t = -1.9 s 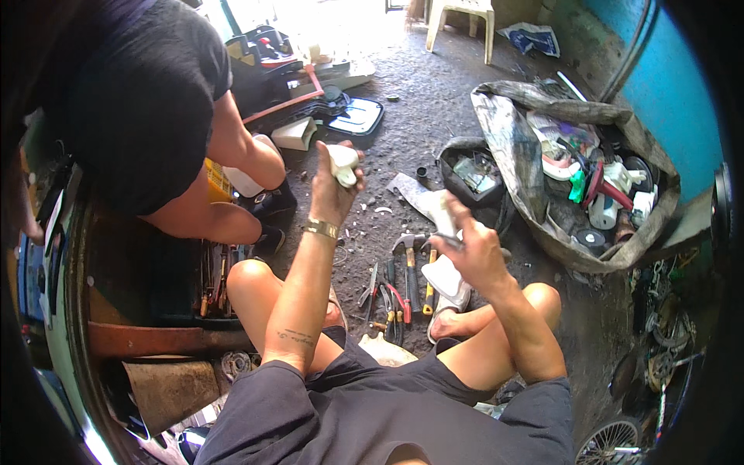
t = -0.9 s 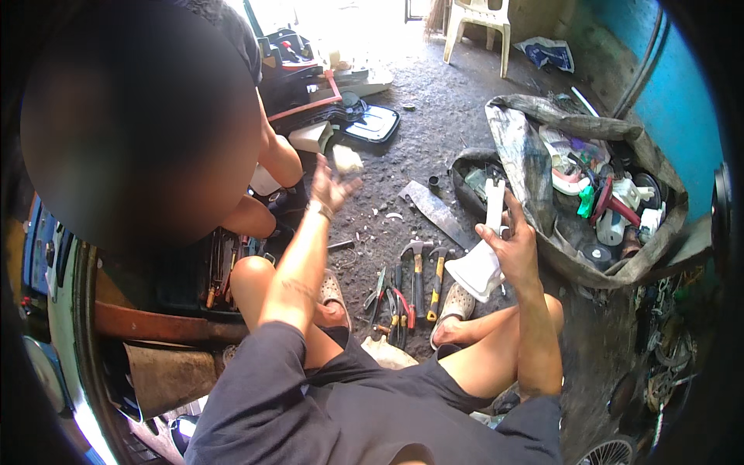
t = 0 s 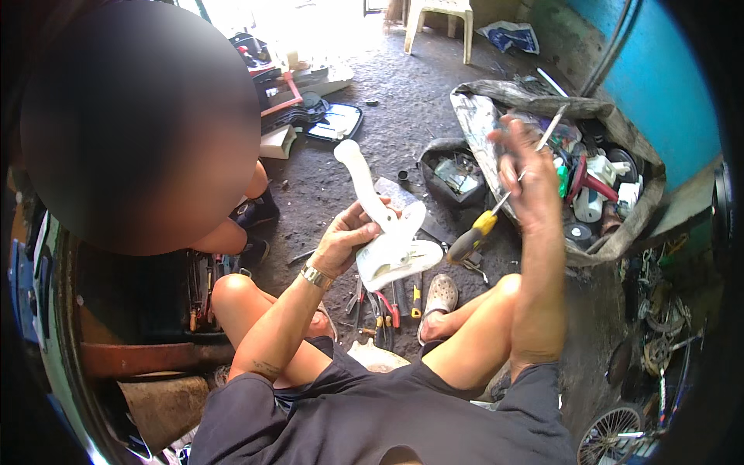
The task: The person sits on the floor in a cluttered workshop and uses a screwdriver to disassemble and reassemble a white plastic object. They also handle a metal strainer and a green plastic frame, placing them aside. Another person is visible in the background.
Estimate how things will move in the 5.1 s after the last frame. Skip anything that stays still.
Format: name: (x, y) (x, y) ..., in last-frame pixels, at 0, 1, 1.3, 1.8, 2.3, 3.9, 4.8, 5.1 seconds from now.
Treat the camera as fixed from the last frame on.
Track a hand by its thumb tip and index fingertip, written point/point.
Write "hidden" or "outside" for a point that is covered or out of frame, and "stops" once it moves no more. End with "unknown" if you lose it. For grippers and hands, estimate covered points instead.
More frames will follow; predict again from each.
long screwdriver with yellow and gray handle: (494, 212) (432, 285) (433, 285) (468, 288) (429, 271) (444, 228) (439, 231) (440, 225)
white plastic clamp base: (396, 251) (355, 233) (358, 235) (348, 198) (352, 226) (335, 225) (345, 238) (346, 240)
curved white plastic arm half: (364, 180) (308, 187) (312, 195) (391, 260) (293, 174) (265, 183) (289, 186) (290, 189)
curved white plastic arm half: (357, 184) (302, 191) (306, 199) (386, 264) (286, 178) (259, 187) (283, 190) (284, 193)
left hand: (376, 228)/(386, 199) (319, 189)/(335, 198) (334, 207)/(341, 206) (371, 249)/(380, 225) (301, 171)/(324, 176) (267, 183)/(296, 186) (291, 185)/(317, 196) (292, 186)/(318, 199)
right hand: (504, 136)/(496, 139) (441, 304)/(442, 276) (455, 312)/(456, 283) (479, 308)/(477, 284) (458, 306)/(453, 271) (523, 240)/(523, 198) (520, 271)/(541, 176) (518, 238)/(531, 169)

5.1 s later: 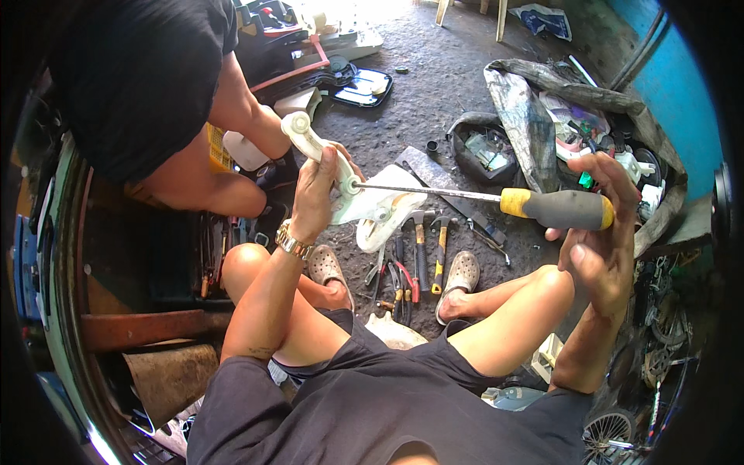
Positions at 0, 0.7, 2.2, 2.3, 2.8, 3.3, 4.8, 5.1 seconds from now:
long screwdriver with yellow and gray handle: (494, 199) (478, 227) (477, 198) (488, 204) (418, 235) (417, 231) (428, 233) (442, 222)
white plastic clamp base: (379, 207) (378, 208) (388, 222) (397, 221) (390, 195) (383, 200) (407, 257) (389, 253)
curved white plastic arm half: (320, 148) (324, 147) (363, 154) (359, 158) (339, 158) (342, 160) (408, 189) (443, 171)
curved white plastic arm half: (313, 152) (317, 152) (352, 156) (348, 161) (335, 164) (338, 166) (395, 195) (371, 197)
left hand: (322, 144)/(349, 160) (337, 148)/(351, 163) (377, 162)/(373, 176) (379, 163)/(373, 175) (350, 136)/(363, 163) (355, 140)/(363, 165) (404, 191)/(410, 206) (373, 182)/(386, 210)
right hand: (577, 223)/(590, 152) (514, 228)/(504, 201) (465, 195)/(463, 184) (466, 196)/(467, 182) (423, 245)/(417, 218) (412, 232)/(403, 206) (405, 227)/(415, 214) (433, 201)/(434, 203)

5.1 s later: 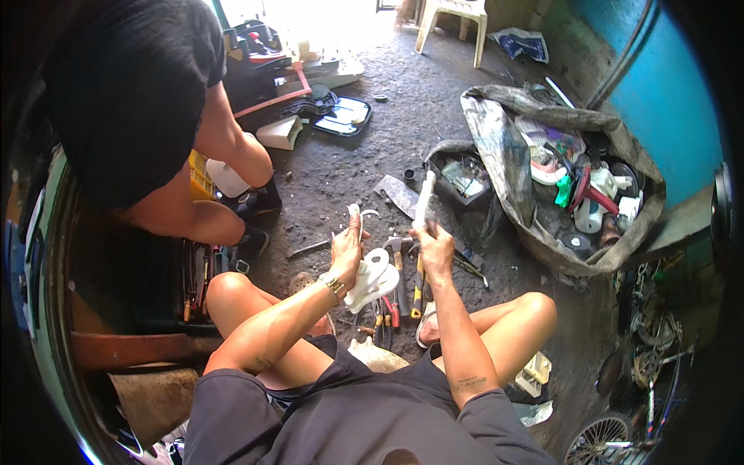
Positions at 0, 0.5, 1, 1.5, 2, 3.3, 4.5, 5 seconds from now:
long screwdriver with yellow and gray handle: (423, 250) (393, 180) (402, 231) (408, 258) (413, 276) (425, 250) (417, 272) (462, 248)
white plastic clamp base: (372, 280) (347, 275) (351, 238) (377, 263) (398, 290) (401, 327) (401, 327) (407, 330)
curved white plastic arm half: (424, 201) hidden hidden hidden (385, 86) stops
curved white plastic arm half: (355, 227) (327, 222) (320, 196) (359, 210) (348, 219) (388, 242) (342, 116) (342, 116)
left hand: (357, 212)/(369, 239) (327, 208)/(343, 232) (298, 177)/(329, 193) (361, 193)/(369, 211) (338, 193)/(356, 213) (385, 248)/(382, 243) (350, 293)/(340, 287) (391, 344)/(404, 324)
right hand: (414, 230)/(415, 232) (364, 149)/(371, 157) (373, 232)/(382, 210) (375, 255)/(377, 229) (395, 263)/(407, 253) (410, 222)/(408, 219) (403, 260)/(406, 261) (454, 273)/(462, 251)

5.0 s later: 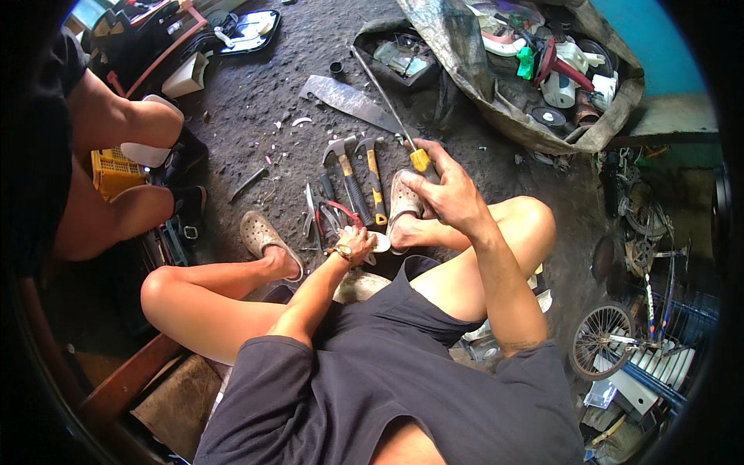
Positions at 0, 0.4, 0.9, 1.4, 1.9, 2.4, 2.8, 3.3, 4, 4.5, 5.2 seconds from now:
long screwdriver with yellow and gray handle: (409, 142) (444, 137) (405, 122) (347, 52) (387, 144) (367, 152) (346, 183) (370, 252) (390, 241) (400, 138) (335, 30)
white plastic clamp base: (374, 243) (342, 178) (360, 174) (359, 188) (175, 159) (339, 134) (221, 126) (151, 145) (122, 181) (134, 137) (98, 96)
left hand: (364, 259)/(373, 234) (347, 209)/(326, 151) (368, 220)/(307, 120) (305, 118)/(351, 97) (198, 102)/(262, 74) (261, 113)/(315, 108) (155, 115)/(233, 69) (92, 163)/(161, 81) (129, 191)/(174, 88) (123, 127)/(163, 81) (88, 99)/(132, 57)
right hand: (404, 176)/(411, 145) (427, 168)/(433, 153) (392, 172)/(390, 147) (367, 110)/(370, 89) (397, 207)/(392, 152) (358, 183)/(372, 168) (350, 239)/(352, 192) (399, 292)/(388, 245) (441, 268)/(410, 246) (520, 134)/(505, 110) (472, 31)/(473, 7)

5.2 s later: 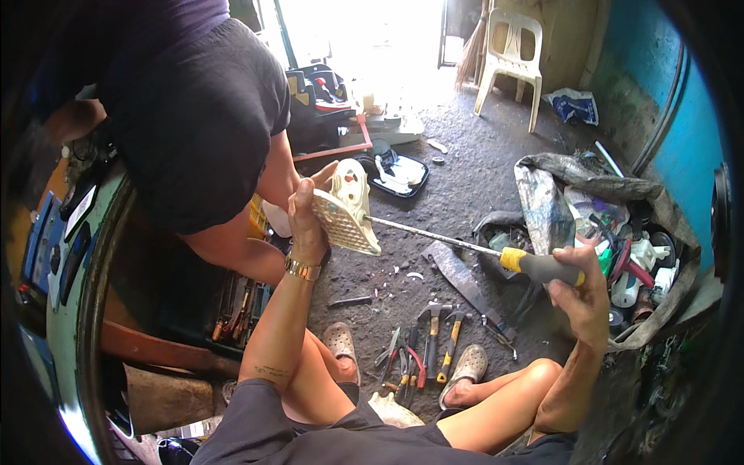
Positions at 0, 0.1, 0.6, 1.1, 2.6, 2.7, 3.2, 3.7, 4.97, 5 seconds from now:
long screwdriver with yellow and gray handle: (488, 251) (490, 253) (501, 268) (500, 272) (495, 259) (474, 281) (446, 279) (527, 231) (494, 253) (498, 258)
white plastic clamp base: (346, 209) (350, 211) (357, 218) (355, 221) (407, 257) (420, 263) (423, 270) (414, 273) (391, 237) (388, 229)
left hand: (302, 178)/(336, 167) (305, 180)/(339, 167) (311, 185)/(349, 172) (309, 192)/(346, 175) (385, 218)/(403, 216) (403, 231)/(413, 221) (407, 248)/(413, 227) (374, 225)/(420, 226) (373, 218)/(394, 212) (368, 215)/(384, 209)
right hand: (556, 273)/(562, 255) (556, 281)/(564, 258) (572, 290)/(584, 248) (571, 287)/(582, 253) (479, 273)/(478, 276) (454, 276)/(447, 280) (439, 286)/(437, 291) (505, 242)/(511, 235) (499, 278)/(498, 249) (501, 288)/(499, 256)

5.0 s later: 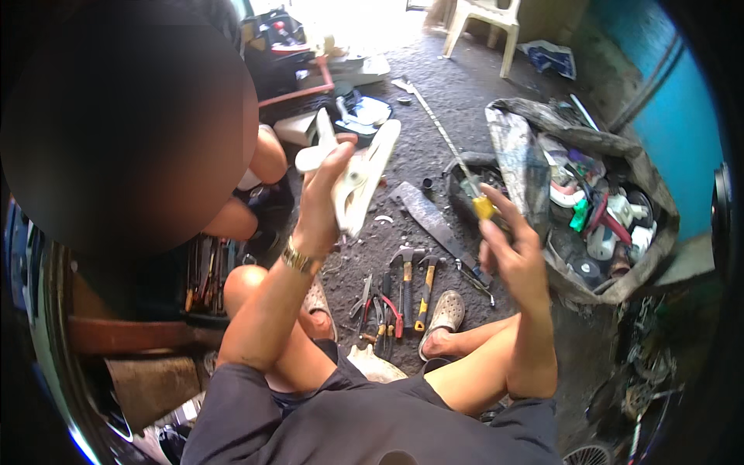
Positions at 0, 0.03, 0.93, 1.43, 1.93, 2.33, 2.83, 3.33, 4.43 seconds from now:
long screwdriver with yellow and gray handle: (473, 188) (478, 194) (437, 249) (430, 251) (440, 243) (433, 248) (472, 214) (470, 213) (446, 259)
white plastic clamp base: (355, 172) (350, 163) (303, 135) (311, 134) (335, 150) (332, 157) (343, 163) (341, 159) (374, 183)
left hand: (332, 150)/(357, 145) (327, 148)/(345, 142) (304, 128)/(286, 115) (328, 133)/(296, 123) (353, 153)/(320, 134) (347, 152)/(318, 142) (357, 151)/(334, 154) (353, 152)/(335, 152) (394, 184)/(356, 169)
right hand: (481, 216)/(477, 183) (483, 227)/(479, 192) (462, 290)/(452, 246) (455, 291)/(445, 249) (475, 258)/(450, 245) (453, 276)/(448, 246) (537, 228)/(533, 208) (530, 232)/(532, 207) (446, 271)/(443, 267)

